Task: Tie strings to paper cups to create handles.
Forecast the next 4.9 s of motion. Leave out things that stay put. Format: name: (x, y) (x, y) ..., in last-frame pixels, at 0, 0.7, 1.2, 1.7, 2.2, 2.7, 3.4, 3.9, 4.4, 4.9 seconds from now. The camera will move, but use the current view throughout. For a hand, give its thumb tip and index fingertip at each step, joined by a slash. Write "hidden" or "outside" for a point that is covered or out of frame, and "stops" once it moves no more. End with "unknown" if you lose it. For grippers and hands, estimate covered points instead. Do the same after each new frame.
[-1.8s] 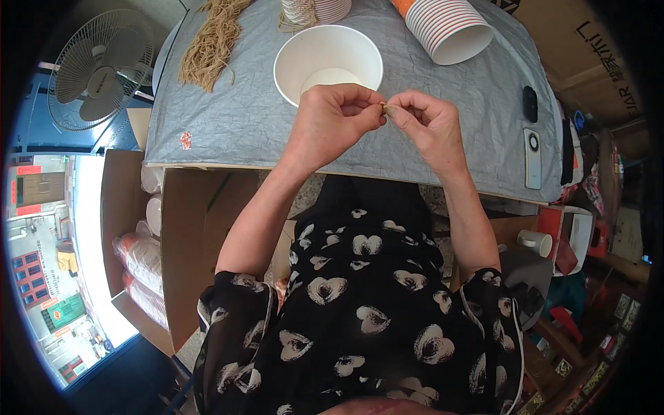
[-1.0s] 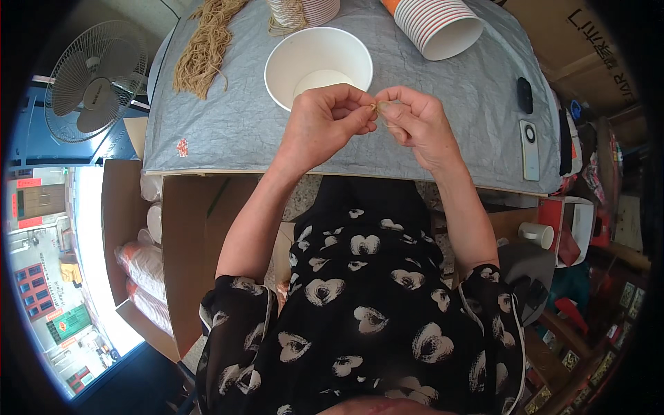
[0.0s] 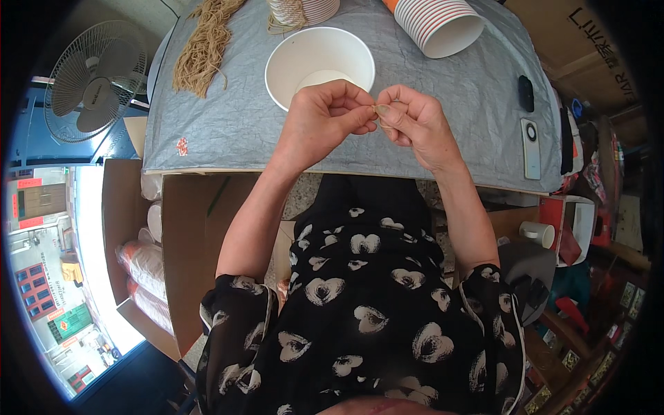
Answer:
piece of jute string: (378, 110) (378, 109) (382, 99) (382, 102) (390, 96) (407, 109) (434, 82) (439, 75) (425, 77) (379, 127)
left hand: (372, 110)/(371, 108) (371, 108)/(371, 106) (374, 98)/(379, 99) (374, 106)/(377, 112) (379, 107)/(387, 99) (390, 115)/(387, 109) (373, 104)/(362, 86) (391, 145)/(392, 146) (354, 143)/(353, 149) (371, 133)/(368, 141)
right hand: (382, 105)/(374, 107) (387, 99)/(376, 102) (390, 93)/(383, 92) (392, 96)/(388, 95) (404, 90)/(398, 90) (417, 116)/(415, 116) (470, 90)/(464, 88) (461, 79)/(455, 79) (449, 84)/(446, 81) (384, 140)/(379, 138)

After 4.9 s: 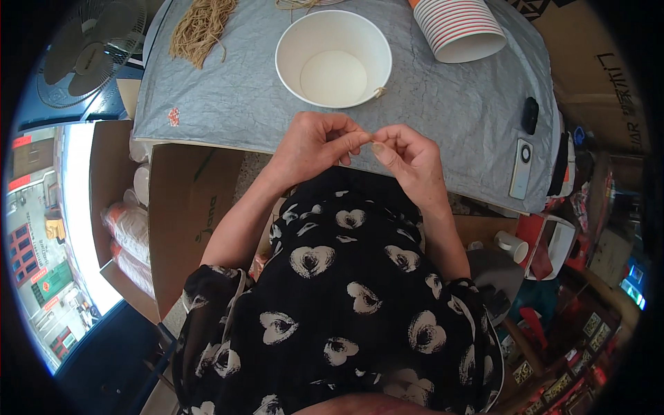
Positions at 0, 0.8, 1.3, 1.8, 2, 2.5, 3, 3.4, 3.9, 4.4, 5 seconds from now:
orange paper cup with white inside: (333, 59) (330, 54) (341, 54) (321, 79) (311, 90) (319, 102) (319, 103) (317, 97) (329, 70) (337, 63) (346, 64)
piece of jute string: (373, 130) (435, 87) (363, 44) (339, 73) (324, 82) (342, 91) (344, 91) (341, 86) (341, 63) (345, 66) (345, 68)
left hand: (365, 136)/(360, 141) (285, 101)/(288, 77) (301, 97)/(304, 67) (277, 142)/(293, 125) (280, 158)/(292, 141) (286, 168)/(299, 151) (284, 167)/(299, 151) (286, 160)/(298, 146) (318, 132)/(325, 122) (332, 118)/(340, 110) (339, 122)/(352, 111)
right hand: (376, 144)/(371, 140) (486, 68)/(486, 63) (346, 56)/(345, 56) (328, 119)/(335, 123) (323, 128)/(330, 131) (338, 143)/(343, 145) (339, 146)/(342, 149) (334, 147)/(336, 148) (354, 127)/(329, 106) (382, 113)/(382, 95) (358, 119)/(348, 122)

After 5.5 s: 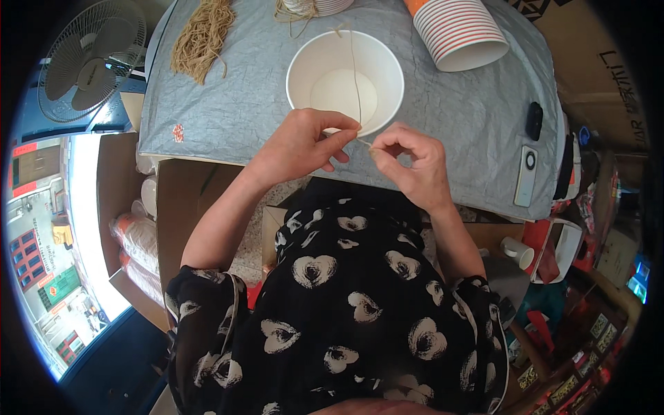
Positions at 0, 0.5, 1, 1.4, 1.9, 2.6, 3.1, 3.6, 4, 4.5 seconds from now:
orange paper cup with white inside: (345, 82) (353, 78) (334, 66) (347, 70) (354, 75) (361, 81) (362, 78) (361, 79) stops
piece of jute string: (357, 88) (348, 85) (347, 79) (355, 79) (368, 83) (369, 73) (340, 61) (345, 66) (351, 64) (349, 70)
left hand: (354, 136)/(353, 135) (339, 106)/(349, 111) (353, 91)/(374, 98) (368, 96)/(376, 103) (368, 78)/(386, 97) (355, 77)/(370, 90) (328, 67)/(339, 73) (336, 80)/(344, 80) (346, 82)/(348, 77) (345, 81)/(338, 70)
right hand: (375, 153)/(374, 151) (381, 132)/(381, 130) (382, 107)/(383, 102) (403, 82)/(397, 77) (397, 93)/(404, 89) (380, 63)/(389, 64) (350, 51)/(357, 56) (351, 53)/(351, 60) (349, 53)/(351, 60) (347, 65)/(351, 72)

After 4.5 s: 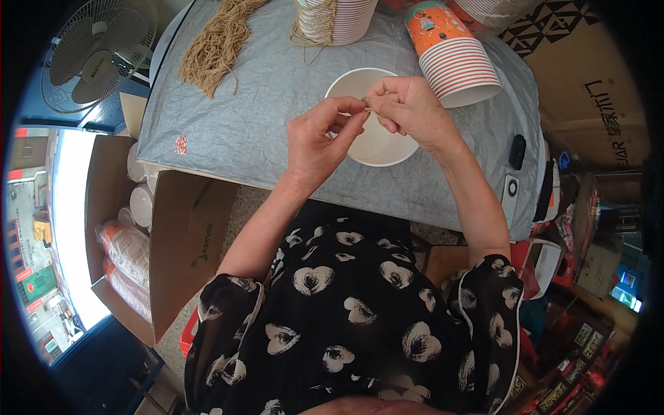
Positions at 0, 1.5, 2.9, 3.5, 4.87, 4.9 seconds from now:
orange paper cup with white inside: (373, 118) (375, 113) (375, 121) (379, 127) (384, 130) (384, 130)
piece of jute string: (367, 106) (369, 113) (371, 120) (374, 131) (378, 127) (378, 127)
left hand: (363, 116)/(358, 105) (360, 118)/(359, 111) (366, 129)/(366, 123) (368, 133)/(365, 129) stops
right hand: (366, 101)/(368, 107) (373, 123)/(379, 117) (378, 119)/(370, 116) (379, 130)/(376, 129) (390, 122)/(380, 121) (389, 124)/(379, 122)

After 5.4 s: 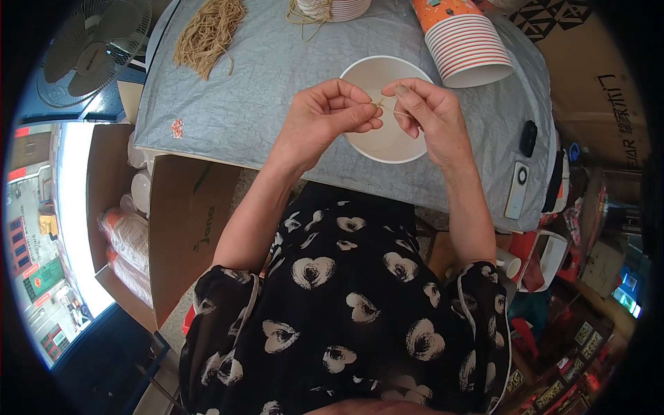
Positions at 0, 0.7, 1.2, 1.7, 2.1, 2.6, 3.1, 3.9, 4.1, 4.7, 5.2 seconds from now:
orange paper cup with white inside: (387, 109) (390, 110) (389, 109) (391, 109) (392, 108) (392, 58) (447, 26) hidden outside outside outside
piece of jute string: (383, 104) (382, 101) (390, 98) (387, 93) (402, 92) (335, 20) (362, 38) outside outside outside outside
left hand: (371, 106)/(368, 103) (370, 107)/(373, 95) (368, 109)/(373, 94) (380, 99)/(383, 99) (354, 125)/(357, 121) (325, 93)/(335, 90) (349, 43)/(364, 33) outside outside outside outside
right hand: (399, 90)/(385, 93) (392, 94)/(387, 94) (402, 86)/(396, 87) (398, 96)/(395, 95) (461, 60)/(459, 64) (486, 25)/outside (523, 88)/(516, 19) unknown

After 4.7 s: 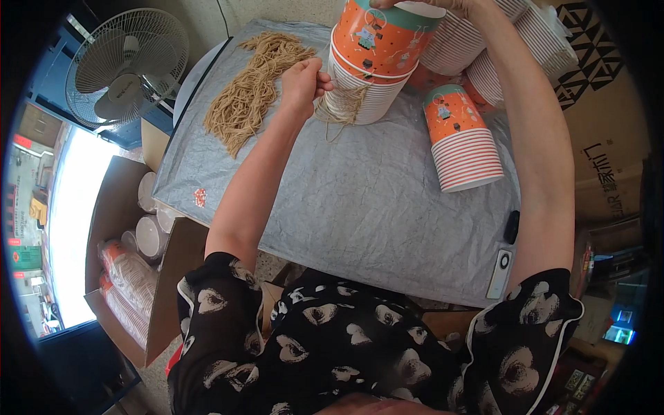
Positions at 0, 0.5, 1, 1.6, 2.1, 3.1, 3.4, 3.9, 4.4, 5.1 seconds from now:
orange paper cup with white inside: (384, 37) (382, 42) (378, 45) (379, 49) stops
orange paper cup with white inside: hidden hidden hidden hidden hidden (466, 183) (474, 183) (417, 231) (394, 200) (394, 200)
piece of jute string: hidden hidden hidden hidden hidden hidden hidden hidden (256, 133) (262, 171)
left hand: (318, 61)/(324, 65) (323, 66)/(327, 70) (330, 68)/(319, 69) (381, 94)/(328, 34) (374, 91)/(336, 36) (472, 173)/(470, 160) (476, 177)/(475, 163) (307, 149)/(303, 143) (258, 152)/(254, 152) (317, 248)/(320, 249)
right hand: (378, 5)/outside (377, 14)/outside (371, 17)/outside (373, 17)/outside (363, 16)/outside (481, 165)/(472, 159) (488, 176)/(481, 170) (418, 250)/(423, 249) (366, 253)/(369, 243) (322, 257)/(310, 244)

